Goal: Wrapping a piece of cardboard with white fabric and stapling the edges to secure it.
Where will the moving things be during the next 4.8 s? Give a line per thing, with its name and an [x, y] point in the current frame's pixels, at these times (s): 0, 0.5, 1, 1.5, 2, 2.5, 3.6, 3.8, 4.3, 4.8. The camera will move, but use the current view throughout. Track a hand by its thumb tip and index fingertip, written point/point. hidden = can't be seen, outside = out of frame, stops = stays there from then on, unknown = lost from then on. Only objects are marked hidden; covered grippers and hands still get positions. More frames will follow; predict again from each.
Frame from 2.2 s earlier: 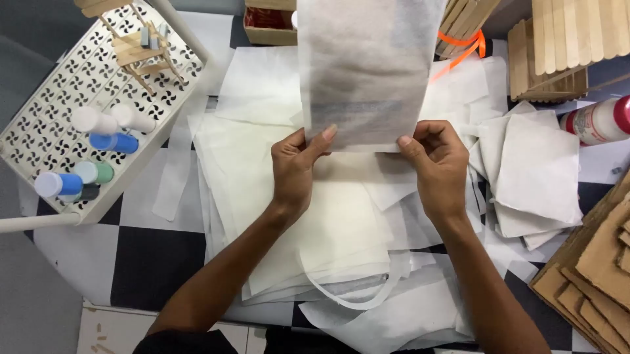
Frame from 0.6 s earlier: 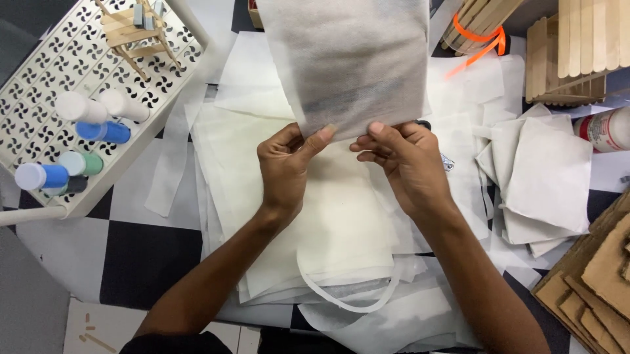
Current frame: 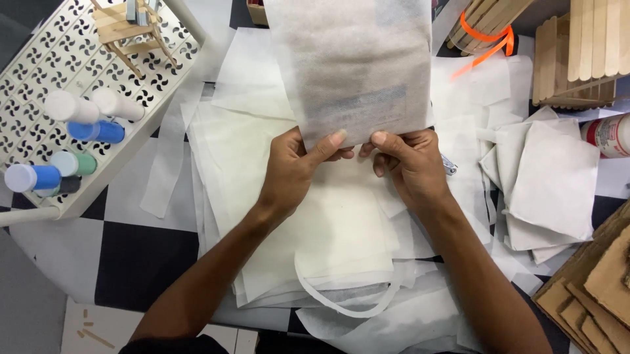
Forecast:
cardboard wrapped in white fabric: [354, 67] [345, 67] [349, 67] [325, 62] [321, 62] [325, 69] [338, 85] stops
metal stapler with orange tips: [448, 164] [448, 164] [448, 164] [418, 146] [381, 187] [389, 176] [393, 172] [395, 174] [389, 173] [390, 174]
left hand: [346, 133]/[348, 136] [350, 145]/[346, 135] [350, 150]/[348, 138] [336, 137]/[337, 144] [336, 136]/[337, 143] [336, 140]/[338, 148] [349, 152]/[351, 158] stops
right hand: [373, 135]/[371, 133] [373, 139]/[373, 137] [380, 131]/[370, 136] [399, 152]/[430, 122] [380, 190]/[371, 193] [377, 167]/[363, 170] [369, 142]/[371, 170] [371, 145]/[373, 172] [365, 143]/[373, 164] [365, 146]/[373, 163]

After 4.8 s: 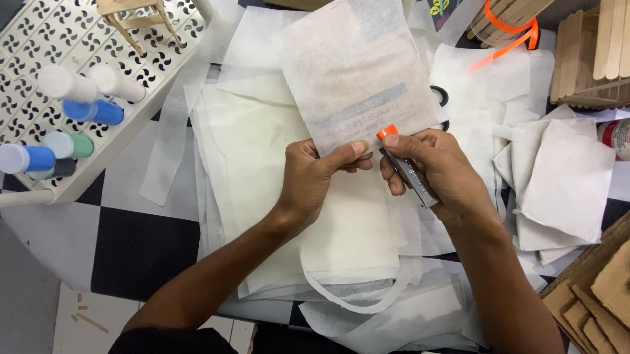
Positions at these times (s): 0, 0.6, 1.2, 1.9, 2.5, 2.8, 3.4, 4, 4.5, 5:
cardboard wrapped in white fabric: [356, 73] [342, 53] [345, 53] [340, 53] [343, 61] [342, 58] [339, 59] [342, 61] [344, 61] [346, 64]
metal stapler with orange tips: [407, 168] [428, 151] [434, 157] [401, 169] [430, 195] [415, 181] [410, 171] [426, 176] [430, 181] [435, 183]
left hand: [366, 144]/[364, 150] [346, 128]/[348, 136] [345, 128]/[342, 143] [342, 126]/[341, 141] [345, 130]/[344, 146] [345, 128]/[341, 146] [343, 129]/[339, 148] [345, 130]/[344, 145] [347, 131]/[342, 155] [347, 132]/[342, 154]
right hand: [382, 138]/[388, 156] [412, 129]/[407, 138] [450, 105]/[393, 137] [387, 163]/[401, 199] [402, 151]/[397, 207] [404, 142]/[397, 194] [395, 153]/[412, 179] [411, 132]/[397, 185] [416, 132]/[407, 188] [420, 135]/[406, 195]

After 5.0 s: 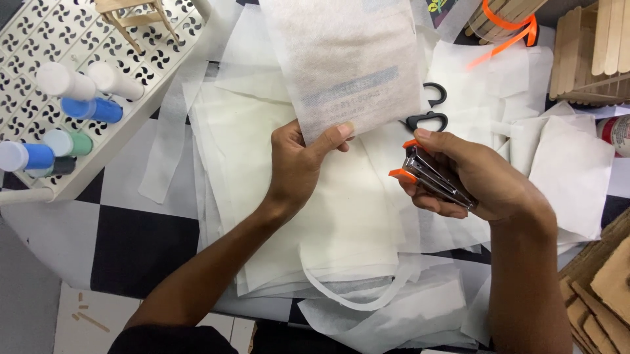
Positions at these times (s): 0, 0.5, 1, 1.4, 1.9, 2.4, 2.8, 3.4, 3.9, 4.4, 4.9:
cardboard wrapped in white fabric: [345, 59] [345, 58] [345, 59] [347, 61] [346, 62] [348, 62] [351, 63] [351, 65] [352, 76] stops
metal stapler with orange tips: [434, 178] [406, 164] [395, 169] [415, 177] [430, 184] [411, 175] [418, 196] [402, 164] [404, 167] stops
left hand: [346, 127]/[341, 149] [347, 127]/[342, 149] [347, 128]/[342, 150] [348, 129]/[342, 149] [348, 129]/[345, 144] [350, 131]/[344, 149] [351, 133]/[346, 150] [356, 135]/[353, 143] [359, 141]/[357, 149] [362, 143]/[361, 151] [365, 144]/[364, 145]
right hand: [419, 131]/[405, 191] [382, 171]/[403, 183] [390, 156]/[391, 178] [404, 138]/[424, 196] [411, 133]/[401, 197] [399, 141]/[425, 198] [393, 199]/[432, 214] [392, 122]/[377, 168] [386, 128]/[378, 163] [381, 130]/[381, 169] [379, 136]/[380, 162]

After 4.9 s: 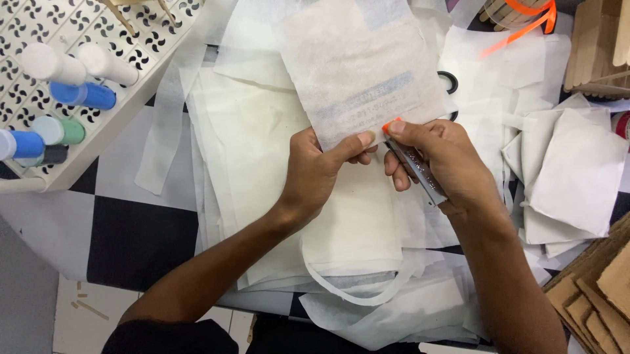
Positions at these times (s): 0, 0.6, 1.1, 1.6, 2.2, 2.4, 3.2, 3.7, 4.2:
cardboard wrapped in white fabric: [362, 65] [346, 46] [373, 45] [387, 41] [387, 35] [386, 34] [376, 41] [339, 48] [344, 51]
metal stapler with orange tips: [414, 163] [483, 109] [469, 114] [465, 119] [437, 127] [431, 129] [429, 127] [417, 137] [423, 132]
left hand: [372, 136]/[370, 138] [345, 116]/[343, 131] [353, 127]/[329, 152] [349, 106]/[337, 127] [376, 140]/[379, 142] [374, 136]/[374, 126] [379, 138]/[366, 120] [376, 131]/[354, 109] [378, 141]/[366, 123]
right hand: [387, 128]/[387, 156] [466, 84]/[476, 87] [431, 112]/[470, 94] [425, 120]/[469, 96] [392, 125]/[435, 112] [390, 126]/[431, 105] [384, 133]/[419, 109] [377, 143]/[400, 119] [384, 142]/[408, 114]

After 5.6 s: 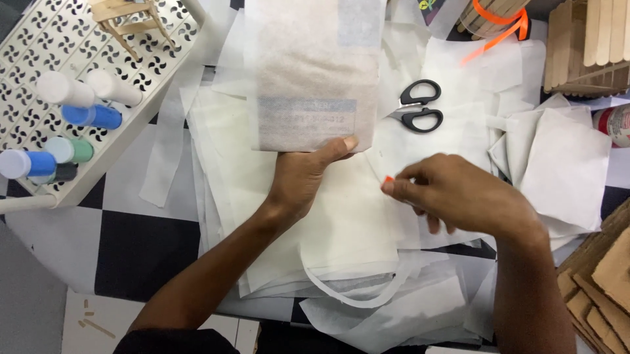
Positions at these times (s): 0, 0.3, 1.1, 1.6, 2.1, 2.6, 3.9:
cardboard wrapped in white fabric: [315, 71] [320, 80] [315, 76] [320, 80] [330, 81] [326, 85] [328, 76]
metal stapler with orange tips: [396, 184] [400, 172] [389, 173] [387, 176] [392, 179] [394, 184] [413, 136]
left hand: [353, 139]/[345, 133] [357, 143]/[356, 152] [354, 139]/[346, 139] [367, 147]/[352, 132] [366, 149]/[353, 137] [375, 152]/[364, 138] [366, 145]/[356, 129]
right hand: [383, 185]/[405, 215] [380, 142]/[370, 174] [372, 143]/[365, 158] [368, 145]/[369, 159] [370, 145]/[380, 165] [367, 151]/[379, 167] [375, 144]/[393, 106]

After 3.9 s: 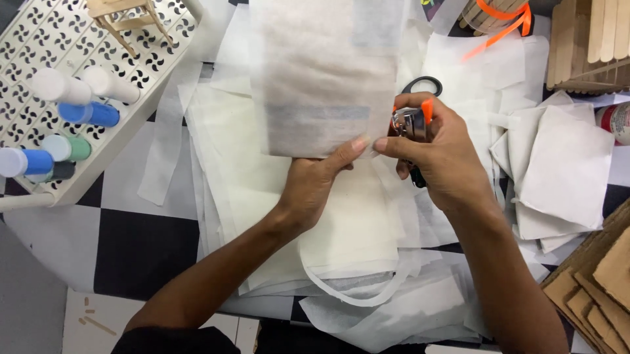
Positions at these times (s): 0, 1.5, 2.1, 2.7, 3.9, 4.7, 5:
cardboard wrapped in white fabric: [327, 75] [354, 58] [402, 97] [391, 111] [413, 118] [431, 111] [431, 115]
metal stapler with orange tips: [413, 136] [407, 150] hidden hidden hidden hidden hidden
left hand: [366, 145]/[356, 128] [321, 117]/[319, 102] [315, 108]/[311, 79] [328, 117]/[332, 116] [328, 112]/[320, 100] [340, 127]/[337, 123] [341, 136]/[345, 119]
right hand: [375, 144]/[393, 105] [410, 146]/[406, 129] [462, 126]/[446, 102] [447, 124]/[439, 103] [468, 116]/[468, 103] [481, 98]/[486, 87] [478, 97]/[481, 79]

